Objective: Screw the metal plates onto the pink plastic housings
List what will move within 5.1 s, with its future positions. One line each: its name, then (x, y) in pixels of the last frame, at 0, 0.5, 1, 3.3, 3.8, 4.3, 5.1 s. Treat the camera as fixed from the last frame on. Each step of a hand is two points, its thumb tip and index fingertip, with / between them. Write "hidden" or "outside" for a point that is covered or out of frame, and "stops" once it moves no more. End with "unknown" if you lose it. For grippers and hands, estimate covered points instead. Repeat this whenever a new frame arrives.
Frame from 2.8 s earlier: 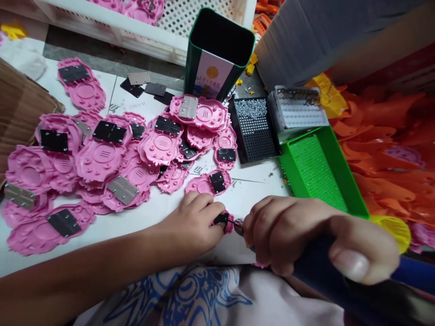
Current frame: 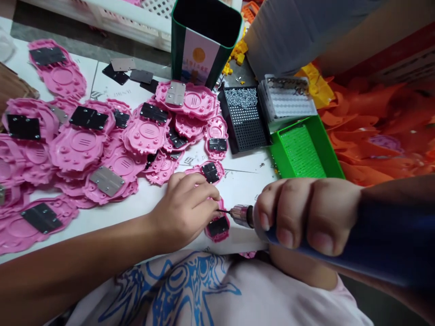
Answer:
blue electric screwdriver: (370, 240) (363, 266) (355, 294) hidden hidden (357, 295) hidden
left hand: (219, 207)/(217, 209) (216, 235)/(217, 215) (216, 228)/(212, 221) (219, 231)/(216, 218) (224, 244)/(211, 230) (219, 238)/(214, 227) (219, 229)/(220, 222)

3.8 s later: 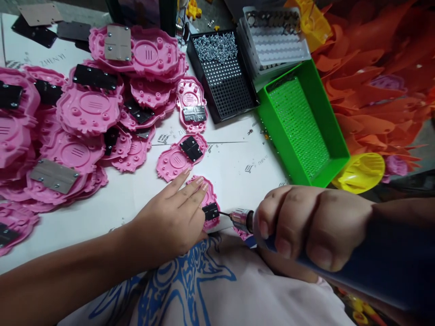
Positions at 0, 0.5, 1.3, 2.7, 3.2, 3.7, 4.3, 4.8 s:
blue electric screwdriver: hidden (355, 265) hidden (341, 286) (369, 294) (359, 291) (344, 280) (325, 294)
left hand: (213, 223)/(199, 212) (207, 218)/(202, 208) (205, 209)/(207, 202) (212, 222)/(209, 210) (212, 223)/(205, 224) (212, 222)/(208, 222) (207, 220)/(212, 200) (209, 220)/(212, 200)

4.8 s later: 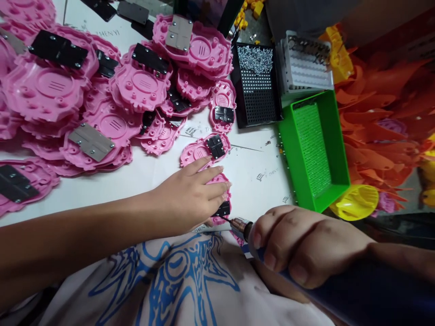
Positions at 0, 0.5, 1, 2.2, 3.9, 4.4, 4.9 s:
blue electric screwdriver: (357, 286) hidden hidden hidden hidden hidden outside
pink housing with black plate: (220, 200) (219, 200) (212, 201) (229, 200) (230, 186) stops
left hand: (217, 216)/(224, 198) (218, 215)/(222, 198) (216, 220)/(220, 196) (232, 229)/(231, 197) (227, 208)/(234, 184) stops

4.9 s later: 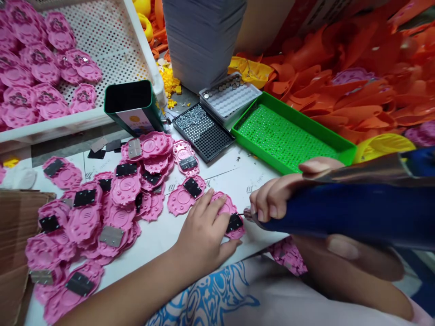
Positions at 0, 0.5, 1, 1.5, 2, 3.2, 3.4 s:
blue electric screwdriver: (357, 210) (348, 214) outside outside outside (342, 217) (335, 224)
pink housing with black plate: (229, 216) (230, 216) (233, 233) (233, 234) (233, 233) (230, 230) (232, 230)
left hand: (237, 238)/(230, 215) (242, 242)/(229, 217) (253, 273)/(234, 214) (247, 263)/(234, 213) (246, 263)/(234, 213) (232, 227)/(232, 227) (231, 228)/(233, 231)
right hand: (294, 179)/(272, 217) (325, 244)/(276, 194) (242, 68)/(233, 81) (206, 67)/(206, 83) (202, 70)/(209, 81) (321, 273)/(266, 202) unknown

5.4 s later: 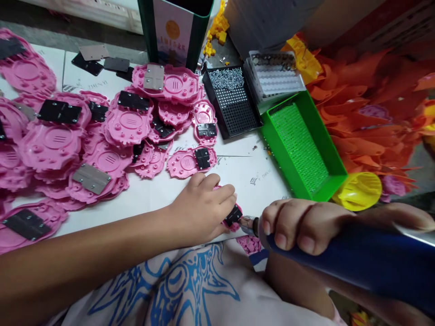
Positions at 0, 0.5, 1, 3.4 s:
blue electric screwdriver: (364, 255) (428, 228) hidden outside
pink housing with black plate: (228, 210) (229, 209) (228, 212) (187, 158)

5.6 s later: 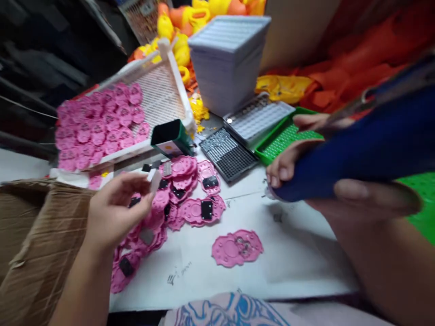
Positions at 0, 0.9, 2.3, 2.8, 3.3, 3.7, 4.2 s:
blue electric screwdriver: (364, 149) (339, 159) hidden (310, 164) (299, 165) (303, 162) (268, 51)
pink plastic housing: (237, 247) (243, 239) (242, 236) (242, 236) (241, 235) (238, 236) (228, 238)
silver metal plate: (154, 180) (250, 246) (247, 244) (247, 243) (247, 243) (246, 243) (243, 242)
left hand: (153, 190)/(148, 176) (239, 247)/(251, 242) (244, 252)/(248, 249) (243, 250)/(248, 248) (246, 248)/(247, 248) (245, 250)/(249, 251) (237, 249)/(246, 256)

